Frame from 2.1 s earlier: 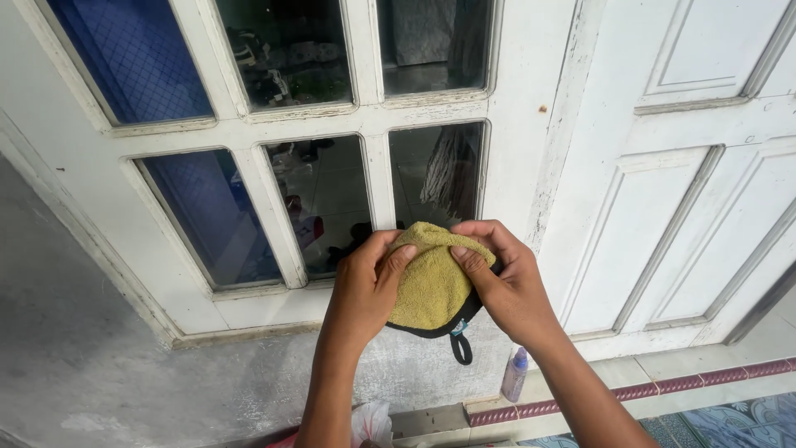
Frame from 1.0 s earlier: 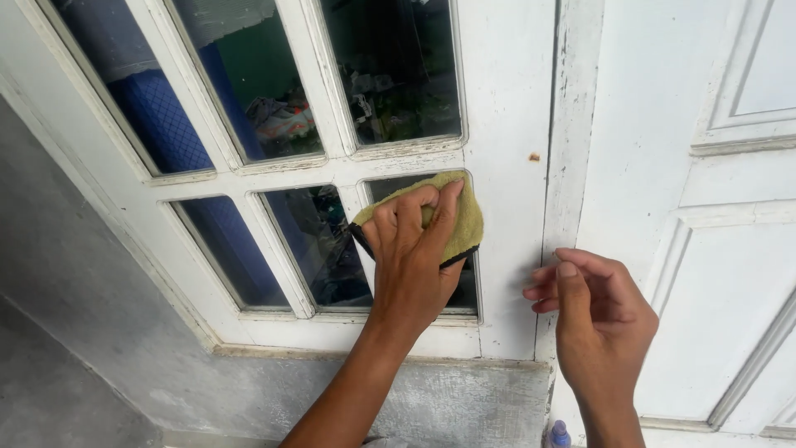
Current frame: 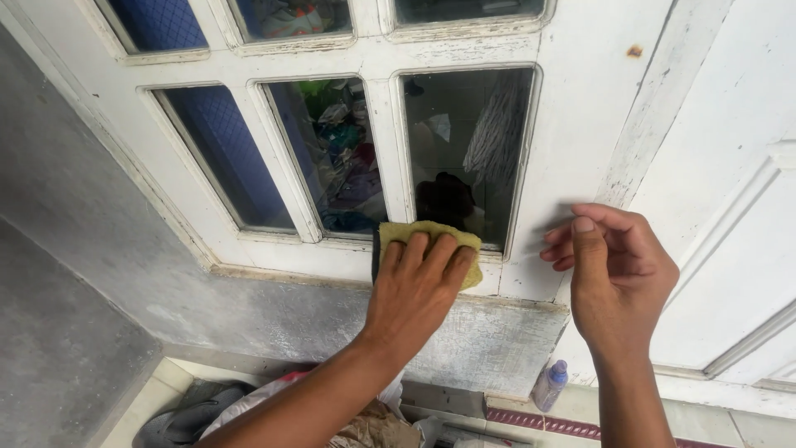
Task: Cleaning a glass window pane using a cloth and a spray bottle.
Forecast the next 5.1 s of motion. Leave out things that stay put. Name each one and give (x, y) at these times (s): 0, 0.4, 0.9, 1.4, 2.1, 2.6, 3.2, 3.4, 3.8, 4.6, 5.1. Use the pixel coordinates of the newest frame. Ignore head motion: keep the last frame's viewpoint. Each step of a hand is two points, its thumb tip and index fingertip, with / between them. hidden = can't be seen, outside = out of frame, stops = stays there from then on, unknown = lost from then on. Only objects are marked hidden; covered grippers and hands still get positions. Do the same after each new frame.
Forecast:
yellow cloth with black trim: (428, 249) (433, 259) (388, 265) (379, 144) (448, 187) (429, 194) (442, 236) (433, 257) (419, 272) (391, 276) (415, 297)
left hand: (442, 279)/(463, 247) (454, 281)/(471, 251) (401, 292)/(424, 247) (410, 167)/(421, 94) (471, 215)/(510, 163) (446, 228)/(490, 181) (462, 268)/(495, 225) (453, 285)/(487, 254) (393, 272)/(393, 182) (349, 238)/(369, 213) (363, 262)/(381, 254)
right hand: (582, 217)/(571, 208) (615, 224)/(602, 217) (591, 238)/(575, 229) (593, 224)/(576, 214) (578, 225)/(563, 212) (583, 216)/(567, 203) (563, 222)/(549, 209) (553, 226)/(538, 217) (451, 268)/(445, 252) (433, 273)/(431, 244) (462, 239)/(483, 249)

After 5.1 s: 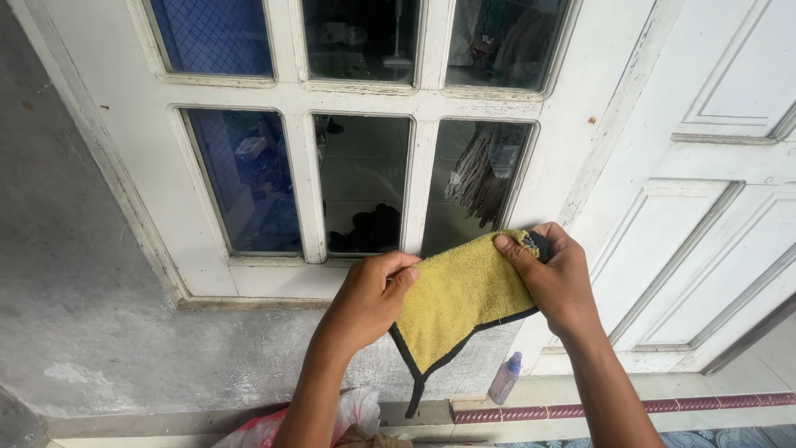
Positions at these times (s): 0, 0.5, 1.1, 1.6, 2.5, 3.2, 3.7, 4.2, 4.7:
yellow cloth with black trim: (463, 296) (438, 275) (453, 246) (458, 156) (459, 183) (466, 268) (443, 230) (493, 266) (447, 177)
left hand: (415, 271)/(420, 264) (427, 261)/(418, 223) (424, 243)/(408, 186) (317, 209)/(320, 176) (343, 213)/(354, 190) (340, 220)/(354, 197) (345, 219)/(357, 198) (355, 220)/(365, 201) (361, 214)/(371, 195)
right hand: (501, 243)/(513, 251) (450, 288)/(444, 271) (475, 285)/(469, 221) (460, 182)/(444, 134) (452, 202)/(435, 178) (468, 291)/(472, 254) (451, 257)/(440, 216) (496, 282)/(478, 262) (451, 190)/(435, 171)

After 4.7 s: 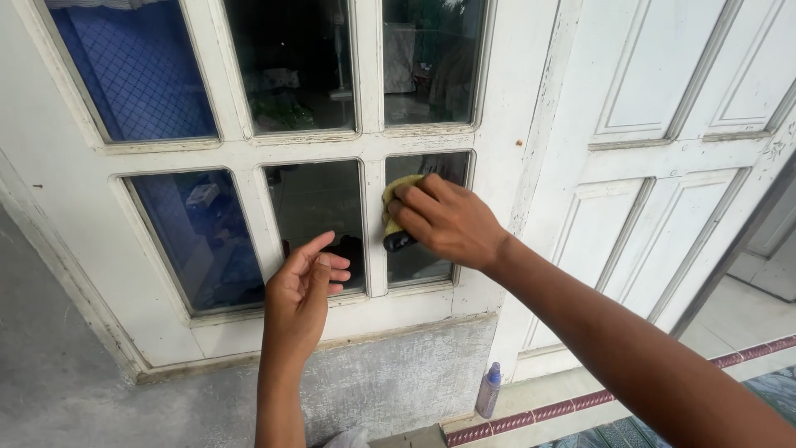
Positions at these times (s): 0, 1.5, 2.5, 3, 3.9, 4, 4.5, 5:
yellow cloth with black trim: (403, 209) (414, 274) (442, 219) (408, 240) (459, 174) (460, 175) (465, 184) (450, 281)
left hand: (326, 257)/(333, 236) (324, 263)/(334, 243) (347, 264)/(356, 245) (405, 233)/(379, 210) (456, 199)/(468, 148) (454, 206)/(472, 154) (456, 200)/(472, 162) (445, 290)/(453, 274)
right hand: (408, 220)/(390, 205) (413, 297)/(398, 269) (448, 244)/(457, 211) (458, 291)/(434, 234) (561, 218)/(548, 197) (560, 219)/(545, 198) (540, 224)/(525, 207) (531, 234)/(515, 218)

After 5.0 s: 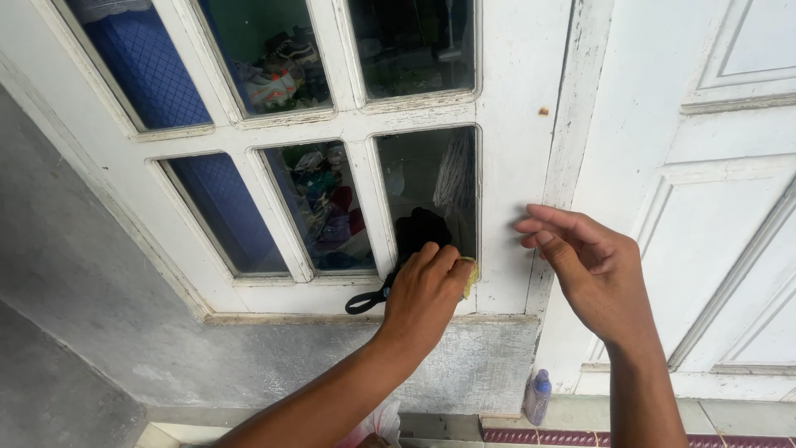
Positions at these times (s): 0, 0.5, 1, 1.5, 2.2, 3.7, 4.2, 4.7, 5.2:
yellow cloth with black trim: (458, 274) (353, 270) (416, 270) (376, 171) (453, 158) (410, 303) (412, 305) (389, 196) (373, 186)
left hand: (451, 282)/(461, 267) (397, 273)/(404, 269) (409, 275)/(417, 261) (363, 170)/(365, 154) (449, 170)/(448, 132) (413, 264)/(409, 261) (369, 293)/(376, 245) (368, 221)/(373, 211) (256, 224)/(267, 209)
right hand: (543, 234)/(530, 212) (556, 232)/(544, 212) (552, 230)/(539, 207) (530, 224)/(521, 200) (511, 236)/(498, 214) (507, 255)/(498, 231) (429, 287)/(436, 280) (414, 186)/(415, 159) (346, 221)/(372, 160)

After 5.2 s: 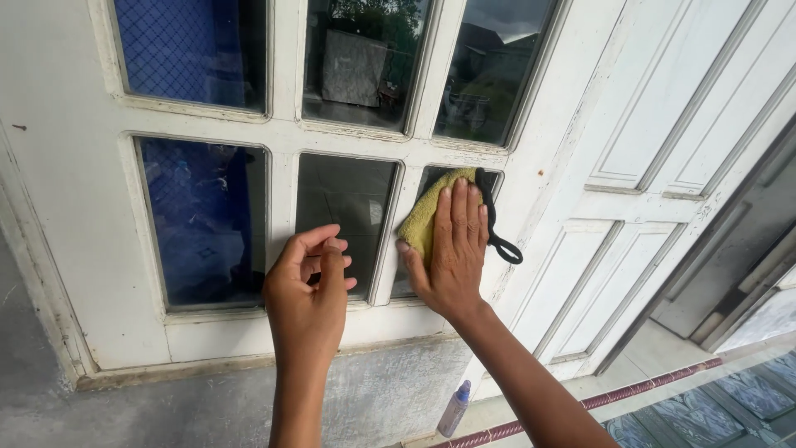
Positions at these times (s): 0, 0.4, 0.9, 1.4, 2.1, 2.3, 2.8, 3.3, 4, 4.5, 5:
yellow cloth with black trim: (445, 214) (447, 206) (425, 275) (462, 206) (470, 246) (449, 197) (440, 229) (481, 196) (437, 296) (450, 355) (437, 413)
left hand: (336, 245)/(338, 229) (311, 250)/(318, 240) (317, 249)/(326, 237) (359, 259)/(367, 248) (372, 266)/(376, 253) (376, 261)/(379, 246) (374, 258)/(378, 246) (367, 265)/(373, 250) (342, 263)/(348, 250) (448, 348)/(428, 338) (440, 386)/(431, 366)
right hand: (398, 245)/(454, 192) (423, 228)/(442, 191) (430, 298)/(401, 276) (470, 241)/(443, 204) (466, 280)/(468, 243) (435, 223)/(442, 189) (437, 256)/(424, 228) (486, 227)/(481, 185) (432, 318)/(430, 291) (460, 369)/(459, 337) (469, 409)/(475, 380)

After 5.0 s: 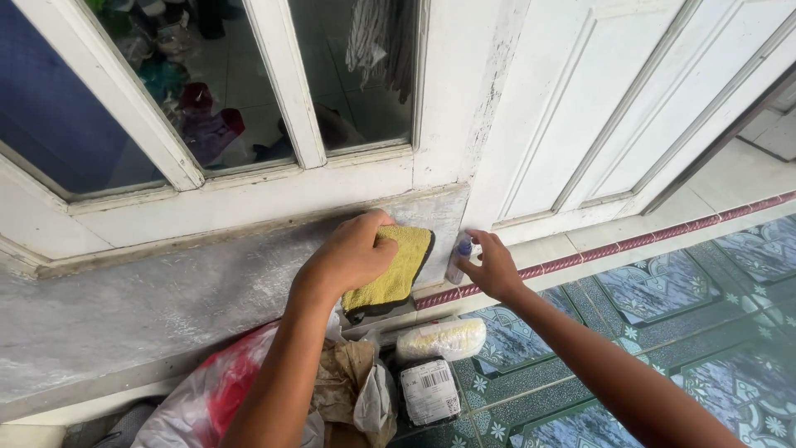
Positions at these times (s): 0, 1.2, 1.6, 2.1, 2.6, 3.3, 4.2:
yellow cloth with black trim: (389, 270) (31, 219) outside outside outside (160, 219) (200, 225)
small spray bottle with blue cap: (459, 259) (76, 124) (14, 111) (120, 186) (32, 120) (248, 195) (267, 189)
left hand: (388, 243)/(388, 222) outside/(7, 152) outside outside outside (156, 178)/(155, 167) (193, 188)/(187, 175)
right hand: (455, 260)/(467, 232) (143, 83)/outside (115, 40)/outside (179, 160)/(168, 98) (123, 90)/(100, 14) (283, 188)/(265, 139) (290, 197)/(285, 137)

